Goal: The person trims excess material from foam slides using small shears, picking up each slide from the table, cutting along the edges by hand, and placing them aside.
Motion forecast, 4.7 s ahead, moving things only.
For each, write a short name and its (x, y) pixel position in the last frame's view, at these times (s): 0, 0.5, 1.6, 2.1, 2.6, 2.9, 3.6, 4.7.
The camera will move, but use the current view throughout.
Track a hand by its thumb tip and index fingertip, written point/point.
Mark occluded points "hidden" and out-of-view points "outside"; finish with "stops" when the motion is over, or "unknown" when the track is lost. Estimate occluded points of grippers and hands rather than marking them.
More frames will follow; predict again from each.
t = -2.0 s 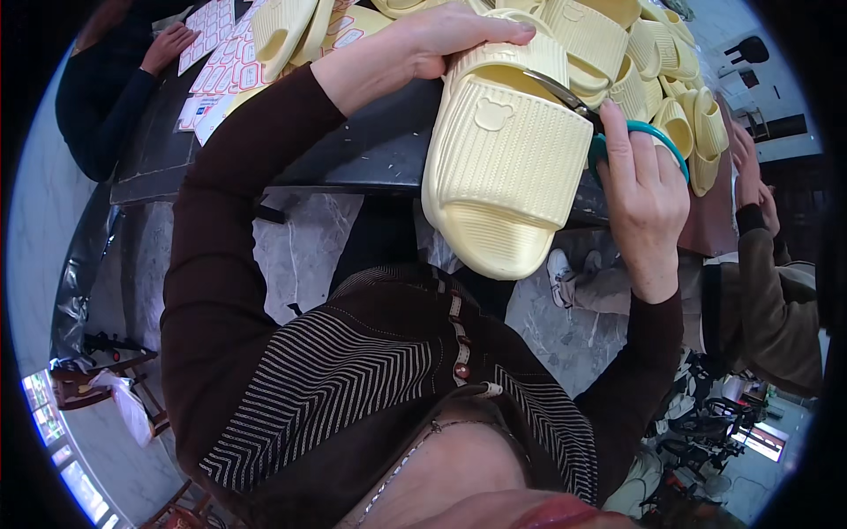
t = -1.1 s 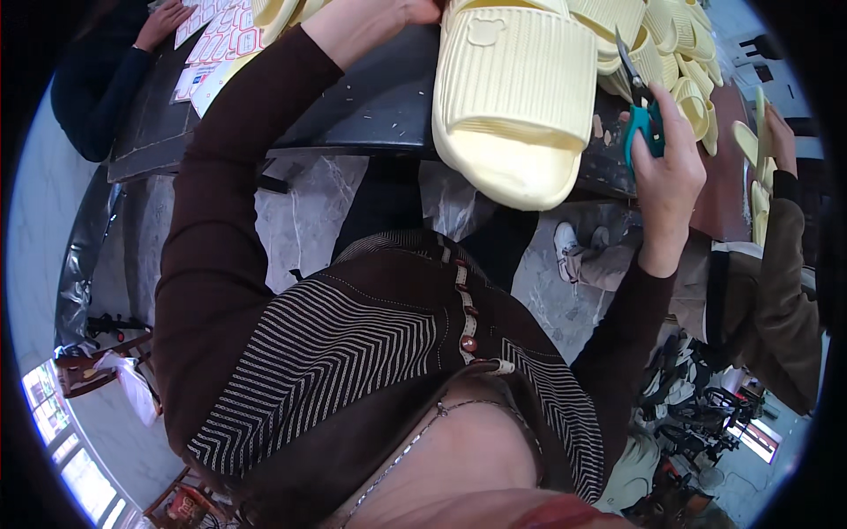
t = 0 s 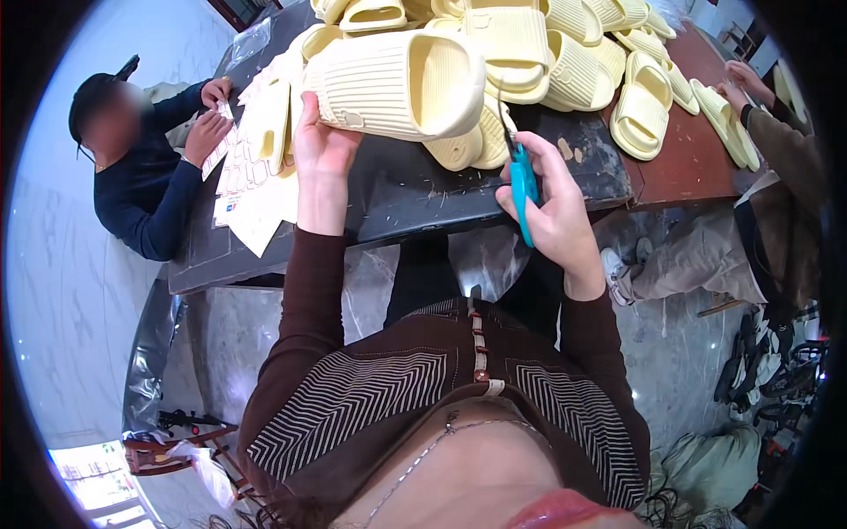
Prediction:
teal-handled shears: (519, 159) (508, 152) (515, 154) (515, 155) (533, 140) (558, 150) (556, 139) (560, 142)
nested pair of yellow foam slides: (386, 85) (387, 91) hidden hidden (394, 92) (375, 89) hidden (710, 123)
right hand: (502, 189)/(512, 138) (492, 177)/(511, 128) (502, 184)/(517, 132) (505, 185)/(519, 134) (529, 173)/(535, 127) (543, 176)/(556, 140) (555, 158)/(568, 129) (561, 153)/(569, 132)

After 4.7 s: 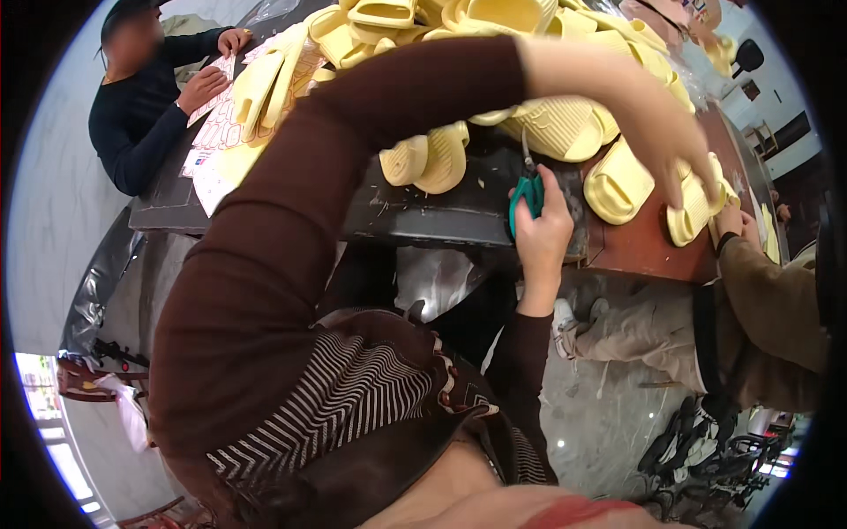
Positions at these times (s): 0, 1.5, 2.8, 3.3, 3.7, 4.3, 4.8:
teal-handled shears: (528, 179) (551, 182) (537, 181) (538, 185) (541, 186) (495, 214) (485, 204)
nested pair of yellow foam slides: (423, 155) (423, 155) (376, 136) (363, 158) (368, 178) (377, 148) (368, 136)
left hand: (677, 219)/(713, 204) (397, 121)/(437, 77) (361, 139)/(409, 106) (354, 163)/(360, 148) (367, 189)/(381, 179) (355, 168)/(350, 110) (348, 163)/(343, 94)
right hand: (525, 190)/(541, 172) (545, 196)/(558, 167) (532, 197)/(546, 168) (532, 198)/(547, 171) (534, 200)/(549, 171) (479, 234)/(504, 184) (469, 230)/(487, 175)

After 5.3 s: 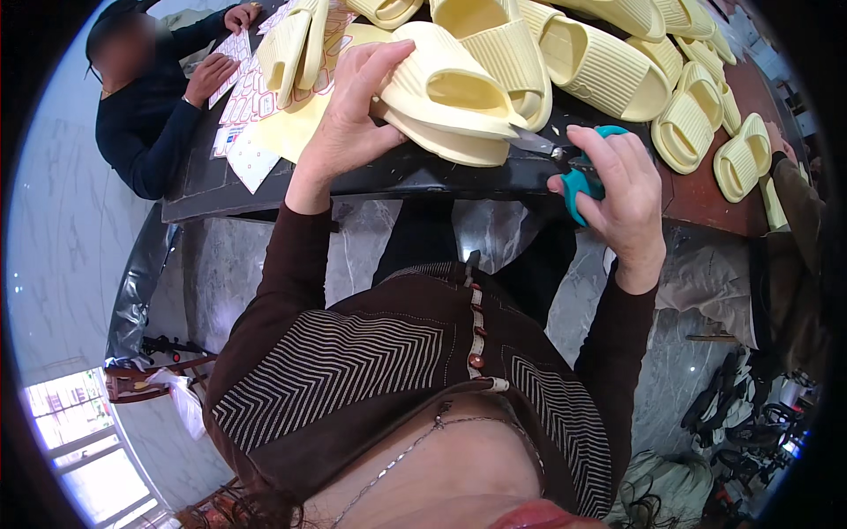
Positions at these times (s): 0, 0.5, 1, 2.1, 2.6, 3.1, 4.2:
teal-handled shears: (572, 160) (582, 162) (589, 162) (615, 163) (588, 159) (567, 164) (552, 94)
nested pair of yellow foam slides: (437, 93) (445, 90) (451, 89) (466, 142) (461, 163) (458, 163) (414, 173)
left hand: (414, 118)/(413, 43) (419, 117)/(427, 41) (425, 115)/(442, 41) (466, 167)/(500, 166) (459, 200)/(481, 191) (431, 221)/(439, 200) (347, 259)/(369, 163)
right hand: (561, 180)/(575, 127) (581, 180)/(587, 130) (590, 180)/(596, 134) (588, 176)/(605, 139) (570, 176)/(578, 145) (552, 188)/(561, 148) (575, 119)/(550, 61)

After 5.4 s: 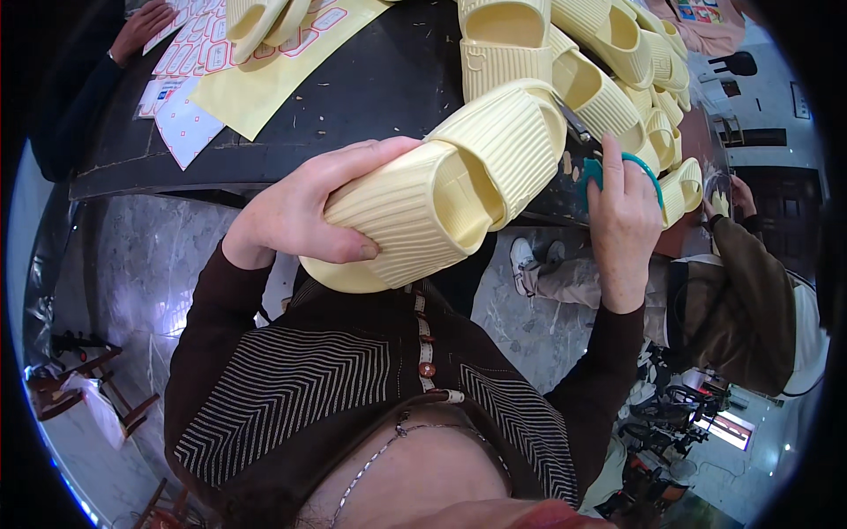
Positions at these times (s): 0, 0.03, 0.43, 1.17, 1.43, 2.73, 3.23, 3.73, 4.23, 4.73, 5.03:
teal-handled shears: (592, 147) (592, 148) (599, 154) (598, 167) (597, 171) (603, 185) (598, 185) (623, 212) (603, 201) (624, 196) (615, 187)
nested pair of yellow foam slides: (443, 188) (444, 188) (451, 190) (452, 195) (450, 196) (452, 193) (447, 193) (451, 196) (471, 167) (729, 127) (716, 104)
left hand: (365, 256)/(423, 147) (367, 256)/(424, 147) (368, 258)/(428, 146) (373, 252)/(439, 152) (371, 252)/(437, 157) (361, 247)/(417, 162) (354, 247)/(411, 163) (342, 260)/(397, 178) (376, 221)/(419, 136) (700, 47)/(683, 51) (691, 102)/(715, 97)
right hand: (599, 180)/(608, 133) (599, 181)/(609, 134) (605, 184)/(615, 139) (606, 195)/(614, 150) (602, 198)/(610, 156) (607, 214)/(620, 171) (604, 213)/(615, 171) (609, 221)/(629, 184) (586, 209)/(598, 180) (608, 187)/(622, 174) (608, 186)/(624, 178)

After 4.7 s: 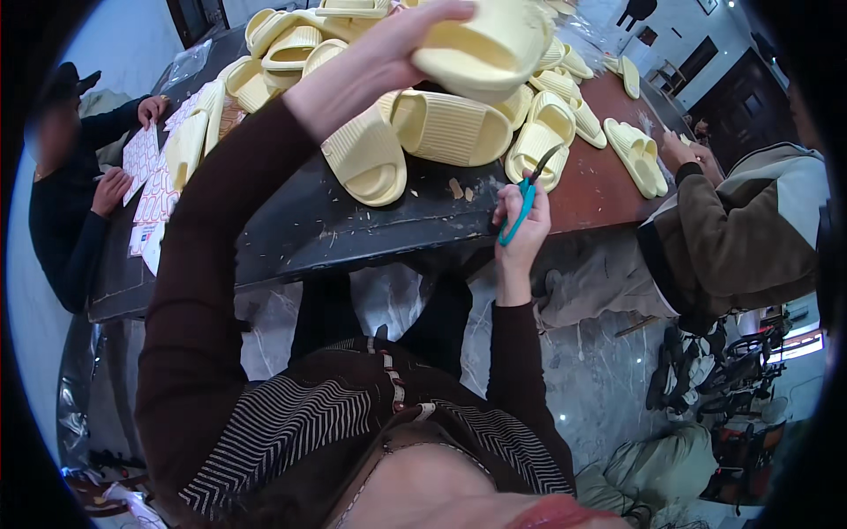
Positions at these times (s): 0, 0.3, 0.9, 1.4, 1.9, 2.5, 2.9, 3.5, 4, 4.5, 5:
teal-handled shears: (528, 188) (518, 185) (528, 196) (529, 191) (533, 193) (462, 207) (442, 189) (438, 183) (440, 185) (469, 191) (452, 193)
nested pair of yellow foam slides: (487, 46) (550, 41) (590, 101) (593, 128) stops
nested pair of yellow foam slides: (360, 148) (360, 148) (360, 148) (360, 148) (338, 134) (327, 117) (330, 115) (329, 117) (327, 118) (311, 120) (298, 128)
left hand: (473, 6)/(483, 22) (553, 61)/(571, 38) (595, 108)/(580, 93) (303, 47)/(304, 51) (335, 127)/(347, 132) (318, 129)/(337, 125) (308, 133)/(333, 126) (310, 134)/(335, 126) (307, 132)/(335, 121) (307, 123)/(329, 116) (315, 120)/(331, 122)
right hand: (504, 188)/(518, 169) (507, 188)/(525, 172) (513, 190)/(528, 175) (511, 187)/(527, 171) (512, 191)/(529, 171) (443, 221)/(462, 187) (429, 208)/(445, 170) (422, 200)/(441, 164) (425, 199)/(442, 163) (449, 204)/(466, 174) (435, 206)/(449, 171)

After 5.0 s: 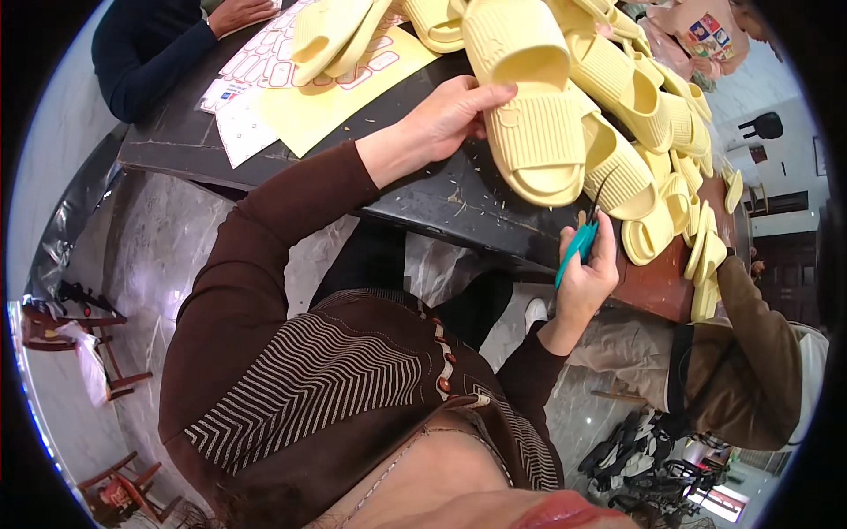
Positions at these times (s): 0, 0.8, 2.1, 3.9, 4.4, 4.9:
teal-handled shears: (588, 230) (634, 215) (639, 225) (581, 217) (573, 213) (565, 210)
nested pair of yellow foam slides: (527, 99) (537, 153) (527, 205) (712, 199) (712, 221) (694, 220)
left hand: (510, 85)/(514, 92) (523, 142)/(522, 122) (519, 194)/(519, 165) (718, 150)/(713, 152) (711, 237)/(707, 221) (677, 152)/(663, 143)
right hand: (567, 231)/(596, 210) (616, 222)/(648, 197) (629, 247)/(656, 210) (571, 222)/(591, 205) (575, 254)/(588, 237) (562, 223)/(579, 208)

